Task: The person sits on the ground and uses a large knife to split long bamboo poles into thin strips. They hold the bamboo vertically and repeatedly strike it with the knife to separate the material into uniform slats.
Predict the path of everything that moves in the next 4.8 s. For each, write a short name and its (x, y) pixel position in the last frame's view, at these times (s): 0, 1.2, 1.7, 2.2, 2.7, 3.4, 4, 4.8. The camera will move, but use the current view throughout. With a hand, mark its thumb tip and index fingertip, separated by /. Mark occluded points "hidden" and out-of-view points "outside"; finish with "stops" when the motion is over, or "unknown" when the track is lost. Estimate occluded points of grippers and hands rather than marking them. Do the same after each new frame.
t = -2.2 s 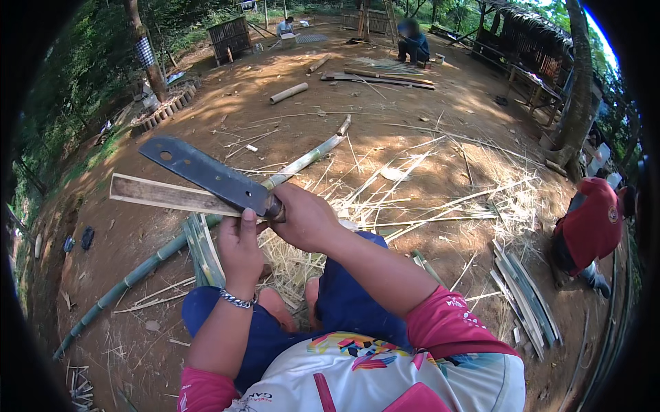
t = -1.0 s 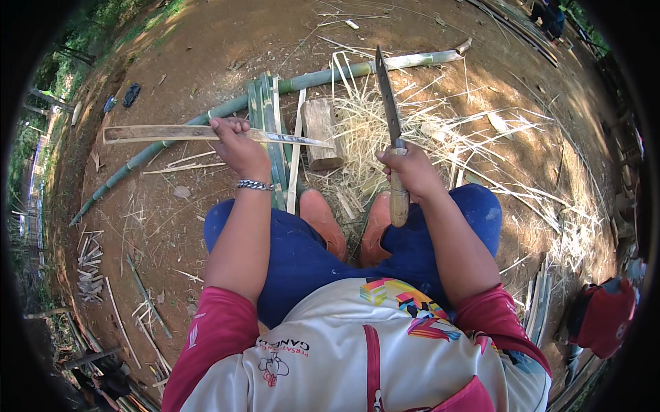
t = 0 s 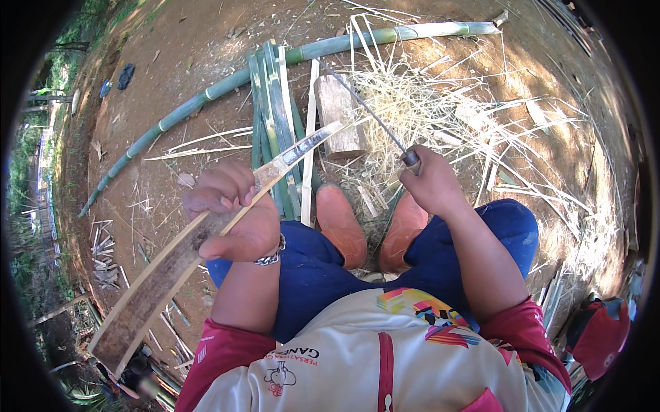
large knife with wooden handle: (378, 122) (266, 183) (268, 183) (269, 183) (265, 190) (273, 184) (269, 189) (275, 179)
split bamboo strip with pale inner face: (245, 194) (286, 199) stops
left hand: (205, 271)/(225, 204) (235, 298)/(259, 265) (231, 295)/(258, 265) (238, 294)/(262, 266) stops
right hand: (406, 173)/(411, 162) (330, 221)/(334, 203) (332, 224)/(336, 205) (335, 223)/(337, 205) (332, 224)/(335, 204) (329, 229)/(331, 207) (329, 224)/(331, 205) (331, 217)/(334, 200)

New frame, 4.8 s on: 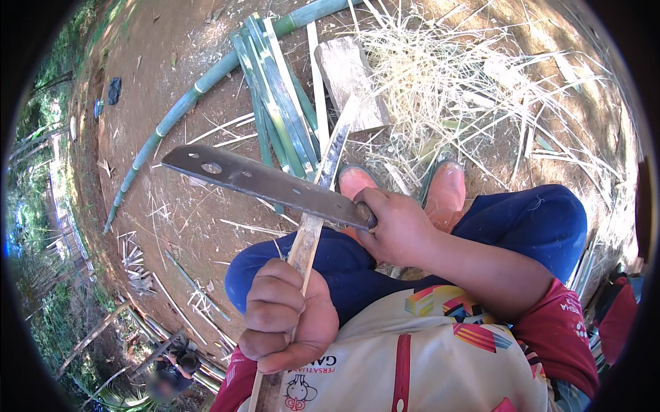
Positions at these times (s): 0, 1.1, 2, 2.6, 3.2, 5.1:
large knife with wooden handle: (287, 190) (311, 152) (325, 131) (344, 107) (343, 105) (288, 198)
split bamboo strip with pale inner face: (305, 243) (302, 237) (301, 231) (302, 228) (300, 227) (303, 241)
left hand: (268, 378)/(286, 337) (263, 371)/(280, 333) (262, 374)/(280, 336) (264, 374)/(287, 337) (264, 373)/(286, 337) (291, 383)/(293, 335)
right hand: (361, 226)/(362, 203) (361, 195)/(367, 182) (373, 176)/(378, 169) (380, 147)/(385, 140) (383, 144)/(386, 135) (369, 224)/(368, 199)

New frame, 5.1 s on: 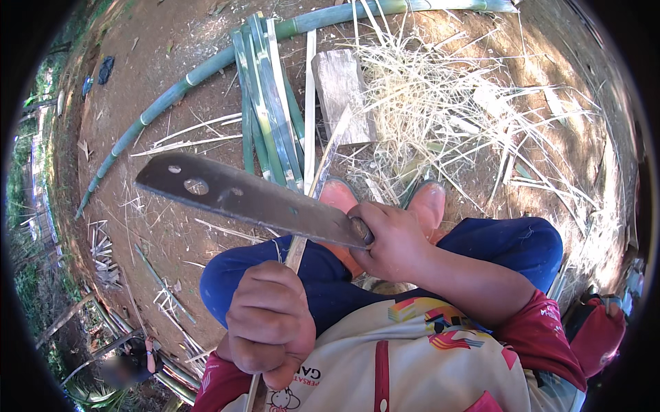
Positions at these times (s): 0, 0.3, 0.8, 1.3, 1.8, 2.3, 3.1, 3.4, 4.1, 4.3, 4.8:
large knife with wooden handle: (273, 204) (286, 183) (288, 181) (314, 147) (322, 131) (327, 134) (342, 116) (351, 107) (286, 196) (301, 174) (317, 159)
split bamboo strip with pale inner face: (296, 250) (297, 248) (298, 246) (301, 242) (302, 241) (303, 239) (306, 236) (313, 236) (304, 247) stops
left hand: (283, 395)/(280, 345) (282, 395)/(277, 343) (284, 394)/(278, 344) (283, 390)/(280, 343) (286, 391)/(280, 343) (284, 389)/(287, 345) (287, 393)/(281, 343) (289, 388)/(287, 341) (294, 393)/(291, 343) stops
right hand: (352, 237)/(354, 213) (352, 232)/(355, 207) (353, 224)/(355, 203) (358, 198)/(361, 184) (363, 180)/(364, 167) (366, 173)/(368, 161) (373, 158)/(376, 149) (374, 144)/(378, 138) (365, 228)/(361, 207) (371, 218)/(368, 196) (377, 196)/(376, 181)

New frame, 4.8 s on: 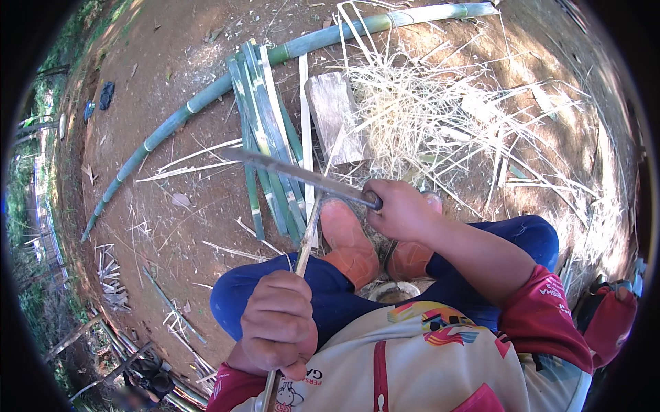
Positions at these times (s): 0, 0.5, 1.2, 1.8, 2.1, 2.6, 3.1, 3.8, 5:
large knife with wooden handle: (315, 179) (325, 158) (328, 149) (338, 136) (349, 125) (326, 160) (306, 204) (321, 181) (341, 146)
split bamboo strip with pale inner face: (304, 254) (305, 254) (305, 251) (309, 249) (309, 251) (310, 253) (313, 255) (313, 252) (313, 244)
left hand: (299, 388)/(297, 345) (301, 386)/(298, 345) (305, 384)/(296, 346) (307, 385)/(296, 345) (310, 385)/(298, 346) (307, 405)/(302, 337) (325, 403)/(307, 341) (330, 394)/(303, 343) (332, 386)/(299, 343)
right hand: (372, 210)/(370, 197) (374, 196)/(375, 184) (372, 181)/(372, 169) (375, 168)/(377, 160) (376, 159)/(380, 154) (377, 202)/(379, 190) (375, 237)/(371, 216) (378, 210)/(375, 196) (382, 172)/(381, 163)

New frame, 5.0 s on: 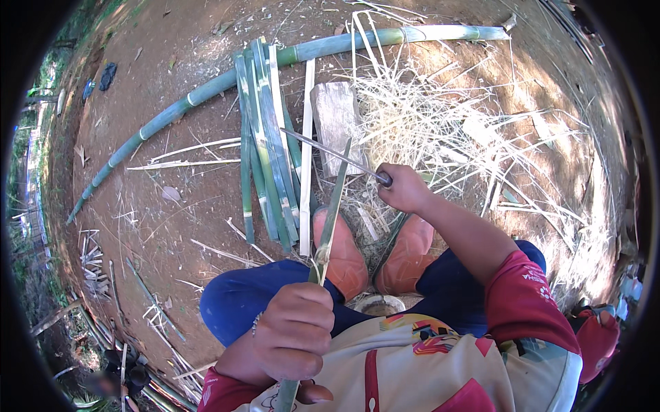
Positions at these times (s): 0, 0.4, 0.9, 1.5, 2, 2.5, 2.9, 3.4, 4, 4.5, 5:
large knife with wooden handle: (342, 158) (351, 141) (341, 153) (348, 138) (336, 148) (348, 143) (346, 137) (280, 230) (314, 180) (314, 176) (333, 144)
split bamboo strip with pale inner face: (321, 262) (324, 260) (313, 260) (313, 262) (305, 266) (304, 265) (307, 265) (299, 272) (300, 270) (301, 268) (304, 263)
left hand: (337, 402)/(301, 359) (340, 400)/(305, 359) (313, 391)/(298, 350) (298, 391)/(293, 353) (274, 382)/(283, 349) (268, 376)/(277, 345) outside/(290, 342) (295, 407)/(289, 340) (294, 408)/(286, 343) (285, 411)/(290, 343) (287, 410)/(291, 342)
right hand: (381, 188)/(381, 179) (383, 176)/(384, 168) (372, 193)/(375, 184) (370, 171)/(375, 165) (366, 184)/(370, 178) (373, 173)/(373, 167) (370, 168)/(375, 166) (353, 263)/(352, 249) (361, 221)/(362, 210) (363, 208)/(363, 198) (370, 178)/(369, 169)

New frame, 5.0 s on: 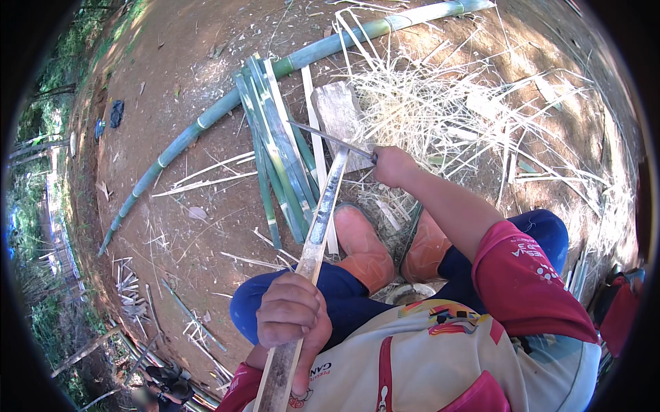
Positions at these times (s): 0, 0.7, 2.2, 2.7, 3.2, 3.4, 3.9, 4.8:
large knife with wooden handle: (339, 143) (343, 151) (347, 135) (330, 162) (320, 186) (323, 173) (345, 140) (292, 227)
split bamboo strip with pale inner face: (311, 255) (308, 262) (305, 256) (304, 260) (304, 260) (300, 258) (298, 258) (294, 259)
left hand: (303, 396)/(305, 330) (304, 398)/(310, 330) (290, 395)/(298, 331) (285, 387)/(312, 328) (281, 384)/(300, 329) (273, 382)/(300, 328) (273, 380)/(298, 329) (270, 368)/(285, 323)
right hand: (380, 170)/(379, 162) (382, 180)/(384, 173) (378, 159)/(384, 154) (379, 190)/(379, 182) (375, 213)/(374, 200) (375, 198)/(373, 187) (382, 167)/(384, 159) (369, 235)/(364, 222)

